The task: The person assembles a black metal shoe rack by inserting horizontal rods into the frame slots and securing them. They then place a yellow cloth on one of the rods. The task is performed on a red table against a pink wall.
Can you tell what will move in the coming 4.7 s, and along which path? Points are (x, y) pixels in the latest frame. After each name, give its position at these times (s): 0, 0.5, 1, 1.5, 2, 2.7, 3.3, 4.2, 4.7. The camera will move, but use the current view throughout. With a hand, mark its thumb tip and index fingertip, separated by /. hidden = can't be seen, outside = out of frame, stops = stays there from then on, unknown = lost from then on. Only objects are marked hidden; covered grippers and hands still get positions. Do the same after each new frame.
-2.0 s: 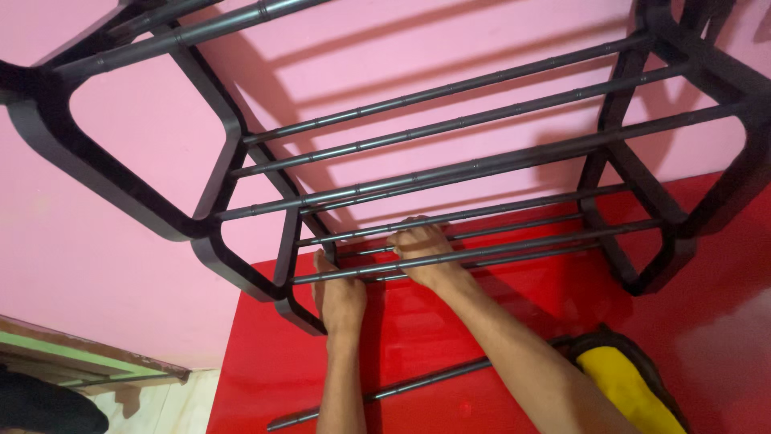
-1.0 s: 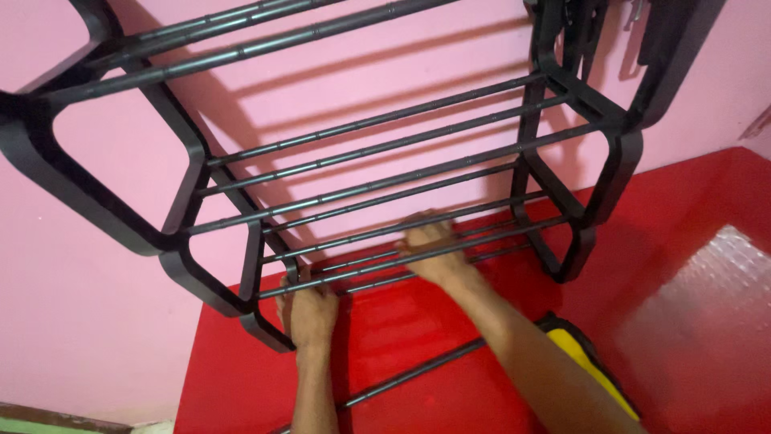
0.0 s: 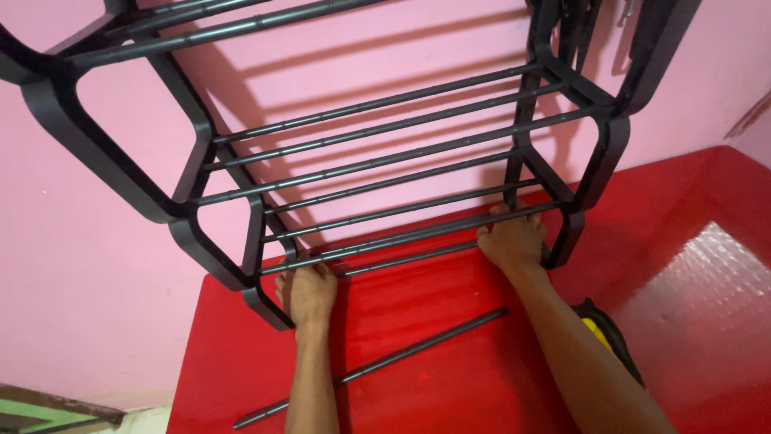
left hand: (322, 265)/(311, 262) (322, 264)/(308, 260) (389, 259)/(371, 262) (486, 221)/(475, 221) (505, 176)/(500, 175) (508, 191)/(530, 174) (499, 193)/(530, 174) (495, 188)/(532, 169) (501, 185)/(530, 172)
right hand: (485, 230)/(495, 210) (482, 230)/(491, 214) (470, 260)/(476, 239) (544, 229)/(546, 221) (606, 152)/(593, 147) (535, 178)/(530, 165) (533, 175)/(528, 163) stops

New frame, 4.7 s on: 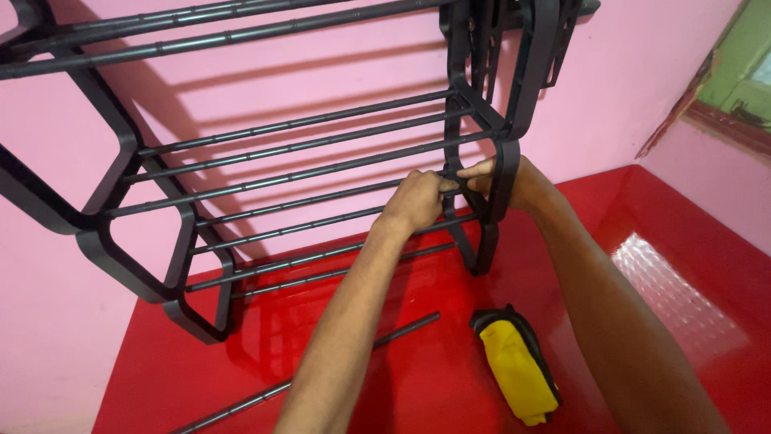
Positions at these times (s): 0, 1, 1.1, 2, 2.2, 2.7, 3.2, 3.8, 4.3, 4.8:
left hand: (435, 198)/(461, 186) (437, 197)/(460, 187) (436, 196)/(460, 186) (436, 194)/(459, 182) (433, 195)/(454, 183) (418, 180)/(414, 176) (414, 186)/(418, 175) (416, 188)/(423, 174) (416, 187)/(422, 172) (422, 185)/(426, 171)
right hand: (469, 186)/(461, 174) (469, 186)/(462, 177) (470, 187)/(462, 177) (470, 186)/(461, 175) (470, 185)/(462, 174) (461, 180)/(457, 172) (454, 179)/(450, 174) (457, 178)/(453, 170) (456, 178)/(451, 170) (465, 176)/(450, 167)

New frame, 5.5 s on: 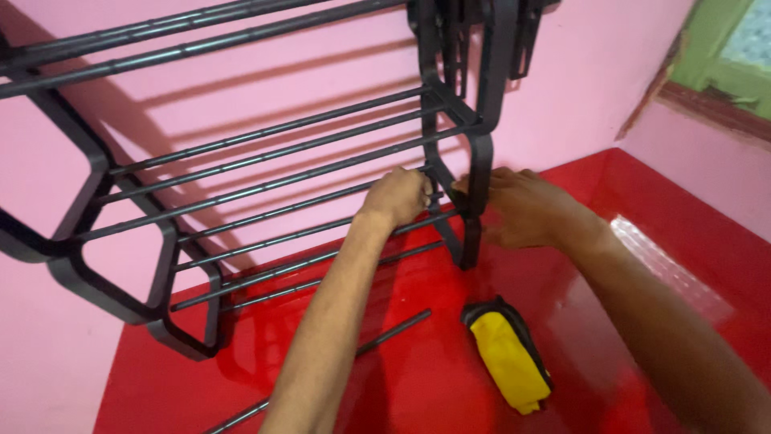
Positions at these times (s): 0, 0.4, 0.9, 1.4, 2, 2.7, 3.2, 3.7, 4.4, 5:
black shoe rack: (289, 175) (296, 172) (299, 169) (299, 175) (295, 180) (305, 183) (305, 183) (305, 183) (300, 189) (299, 194)
left hand: (424, 201)/(428, 197) (426, 199)/(430, 193) (425, 194)/(430, 192) (425, 190)/(432, 189) (426, 189)/(433, 188) (421, 193)/(418, 192) (370, 213)/(370, 202) (191, 329)/(174, 320) (179, 331)/(129, 323) (175, 323)/(138, 321)
right hand: (487, 234)/(460, 189) (476, 241)/(463, 187) (470, 243)/(460, 178) (469, 243)/(459, 181) (469, 244)/(458, 182) (477, 249)/(473, 188) (475, 273)/(484, 244) (297, 299)/(293, 281) (220, 313)/(205, 296) (218, 308)/(207, 295)

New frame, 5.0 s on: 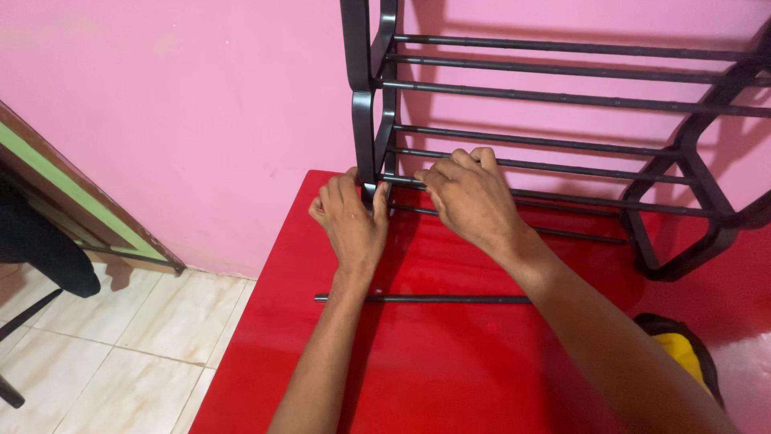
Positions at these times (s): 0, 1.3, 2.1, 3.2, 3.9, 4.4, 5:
black shoe rack: (536, 111) (544, 113) (542, 112) (558, 104) (558, 104) (535, 104) (544, 96)
left hand: (385, 185)/(358, 170) (382, 183)/(368, 170) (387, 191)/(363, 169) (522, 252)/(537, 227) (580, 222)/(582, 210) (591, 192)/(605, 180) (581, 190)/(592, 179)
right hand: (430, 189)/(422, 173) (435, 188)/(423, 174) (444, 194)/(437, 171) (640, 282)/(632, 268) (697, 238)/(696, 230) (642, 198)/(642, 195) (637, 206)/(640, 186)

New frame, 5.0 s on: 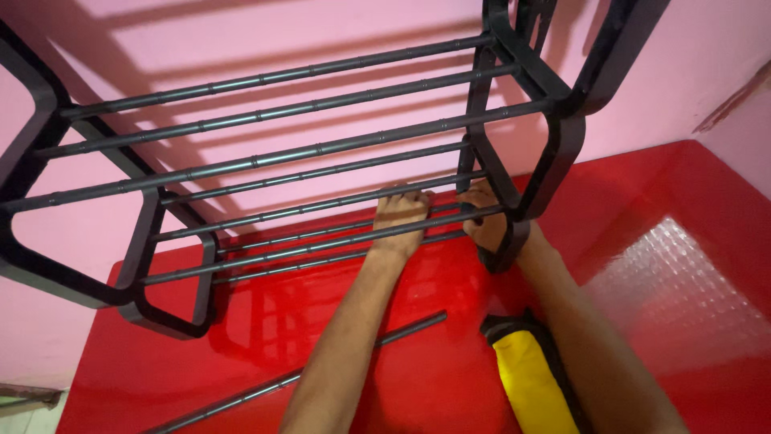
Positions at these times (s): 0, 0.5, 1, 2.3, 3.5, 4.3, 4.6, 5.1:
left hand: (419, 211)/(427, 195) (419, 209)/(423, 198) (418, 207)/(421, 195) (419, 214)/(423, 197) (422, 214)/(425, 204) (425, 213)/(428, 199) (449, 232)/(444, 217) (446, 243)/(445, 232)
right hand: (469, 215)/(461, 197) (469, 213)/(463, 194) (470, 215)/(463, 195) (469, 201)/(468, 176) (468, 215)/(463, 187) (469, 218)/(464, 192) (473, 211)/(474, 189) (473, 212)/(476, 195)

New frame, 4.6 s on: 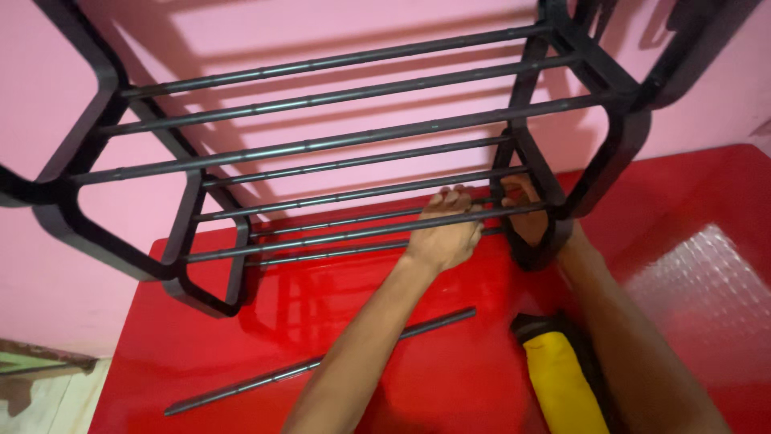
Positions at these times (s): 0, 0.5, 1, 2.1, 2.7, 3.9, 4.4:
black shoe rack: (349, 142) (345, 138) (347, 136) (335, 136) (342, 124) stops
left hand: (478, 228)/(473, 211) (473, 238)/(473, 227) (470, 234)/(472, 223) (469, 225)/(475, 219) (478, 219)/(479, 215) stops
right hand: (503, 208)/(506, 185) (503, 208)/(508, 190) (501, 208)/(508, 193) (522, 210)/(522, 197) (538, 279)/(522, 215) (533, 279)/(519, 222) (531, 280)/(520, 223)

